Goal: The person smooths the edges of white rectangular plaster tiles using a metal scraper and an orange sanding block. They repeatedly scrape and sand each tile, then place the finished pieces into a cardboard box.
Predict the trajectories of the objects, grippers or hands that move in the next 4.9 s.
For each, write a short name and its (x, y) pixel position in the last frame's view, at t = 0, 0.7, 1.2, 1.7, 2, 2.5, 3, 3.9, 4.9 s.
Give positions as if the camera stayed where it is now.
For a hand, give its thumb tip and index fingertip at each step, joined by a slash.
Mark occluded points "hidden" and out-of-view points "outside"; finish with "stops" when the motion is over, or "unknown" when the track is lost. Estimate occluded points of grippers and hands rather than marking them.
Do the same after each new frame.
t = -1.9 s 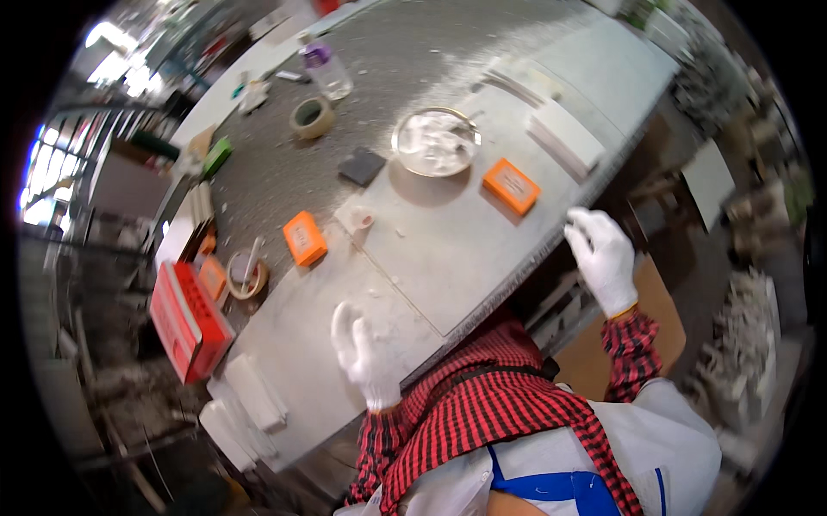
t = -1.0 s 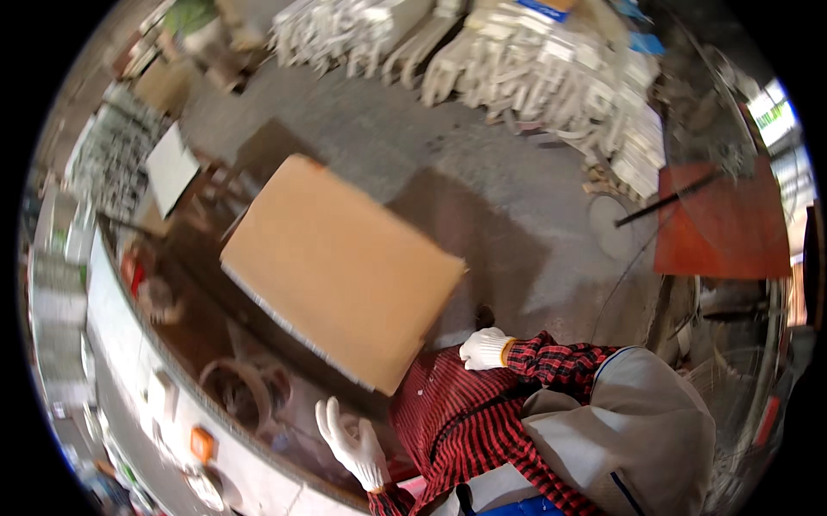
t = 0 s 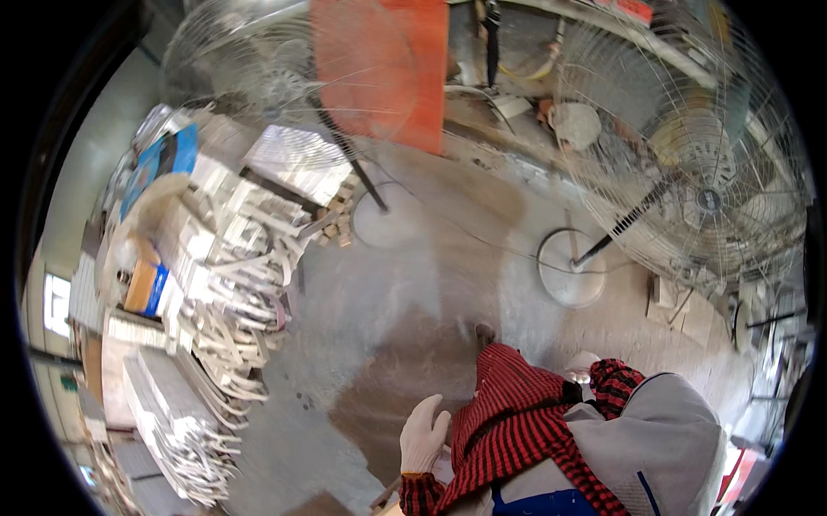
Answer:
left hand: (446, 414)/(438, 398) (423, 292)/(418, 295) (411, 268)/(411, 270) (417, 394)/(418, 396) (448, 426)/(452, 430) (351, 468)/(351, 467) (283, 477)/(286, 474) (200, 476)/(205, 475) (155, 427)/(144, 419)
right hand: (566, 377)/(568, 375) (550, 302)/(553, 307) (521, 294)/(524, 299) (481, 255)/(485, 257) (421, 293)/(428, 286) (328, 348)/(330, 345) (236, 392)/(238, 389) (201, 415)/(204, 407) (153, 415)/(145, 406)

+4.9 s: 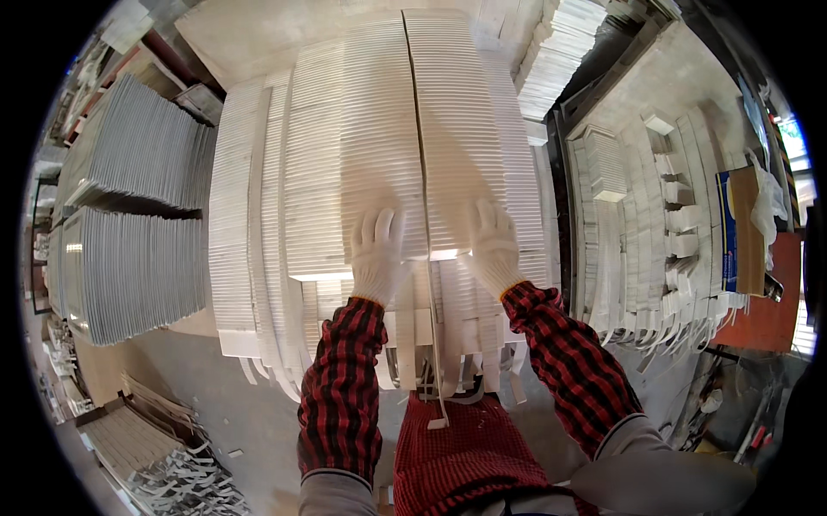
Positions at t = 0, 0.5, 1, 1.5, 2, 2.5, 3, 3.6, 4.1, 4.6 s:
stack of white tiles: (388, 245) (389, 239) (400, 244) (509, 384) (582, 478) (633, 482) (660, 489) (681, 484) (669, 511) outside
stack of white tiles: (463, 237) (461, 241) (458, 242) (530, 428) outside outside outside outside outside outside
left hand: (414, 258)/(402, 207) (417, 261)/(406, 216) (402, 263)/(411, 212) (535, 352)/(509, 282) (609, 482)/(603, 450) (639, 489)/(638, 466) (666, 491)/(665, 479) (684, 485)/(686, 475) (671, 510)/(669, 509) outside
right hand: (464, 246)/(472, 205) (468, 242)/(464, 221) (465, 243)/(468, 232) (530, 434)/(533, 431) outside outside outside outside outside outside

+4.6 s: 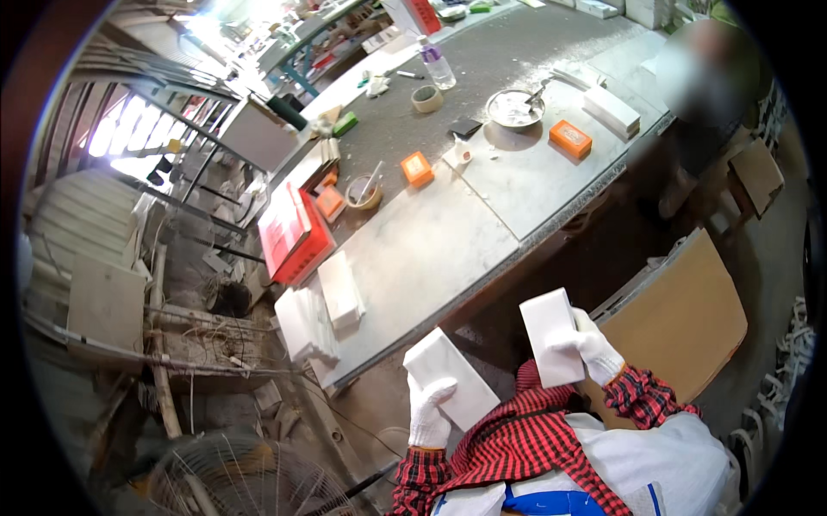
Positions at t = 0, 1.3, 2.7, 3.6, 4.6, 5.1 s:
stack of white tiles: (451, 377) (426, 248) (424, 250) (417, 239) (430, 199) (430, 199)
stack of white tiles: (552, 338) (463, 201) (465, 211) (463, 215) (460, 207) (460, 207)
left hand: (447, 382)/(427, 354) (425, 251)/(417, 252) (424, 300)/(426, 300) (429, 279)/(435, 273) (469, 237)/(420, 217) (453, 221)/(407, 222)
right hand: (551, 340)/(550, 312) (467, 217)/(462, 218) (485, 207)/(505, 207) (484, 231)/(501, 217) (568, 193)/(555, 193) (539, 176)/(527, 192)

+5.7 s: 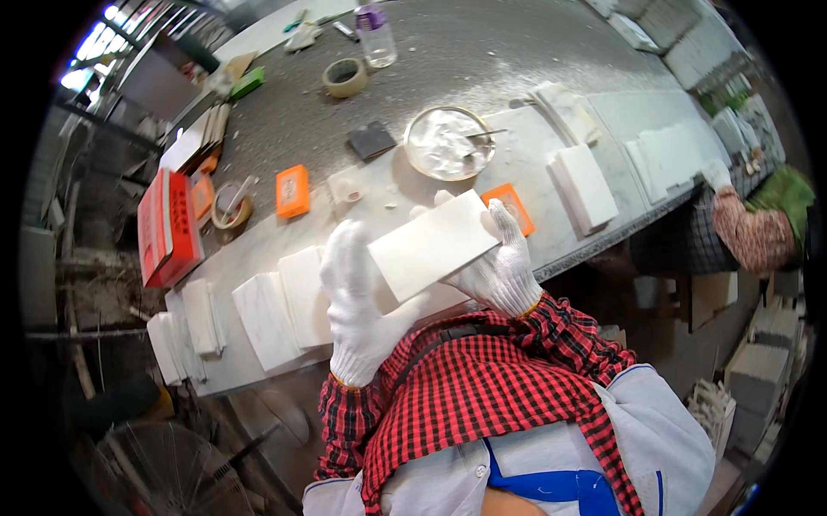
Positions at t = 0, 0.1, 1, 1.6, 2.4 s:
single white tile: (434, 245) (446, 232) (436, 255) stops
orange sanding block: (513, 206) (513, 206) (513, 206) (499, 180) (497, 192)
left hand: (412, 295)/(356, 225) (411, 289)/(358, 234) (395, 245)/(412, 230) (403, 240)/(418, 230) (419, 254)/(415, 232)
right hand: (499, 195)/(440, 194) (512, 199)/(460, 189) (481, 265)/(469, 257) (511, 196)/(509, 178) (479, 152)/(481, 138)

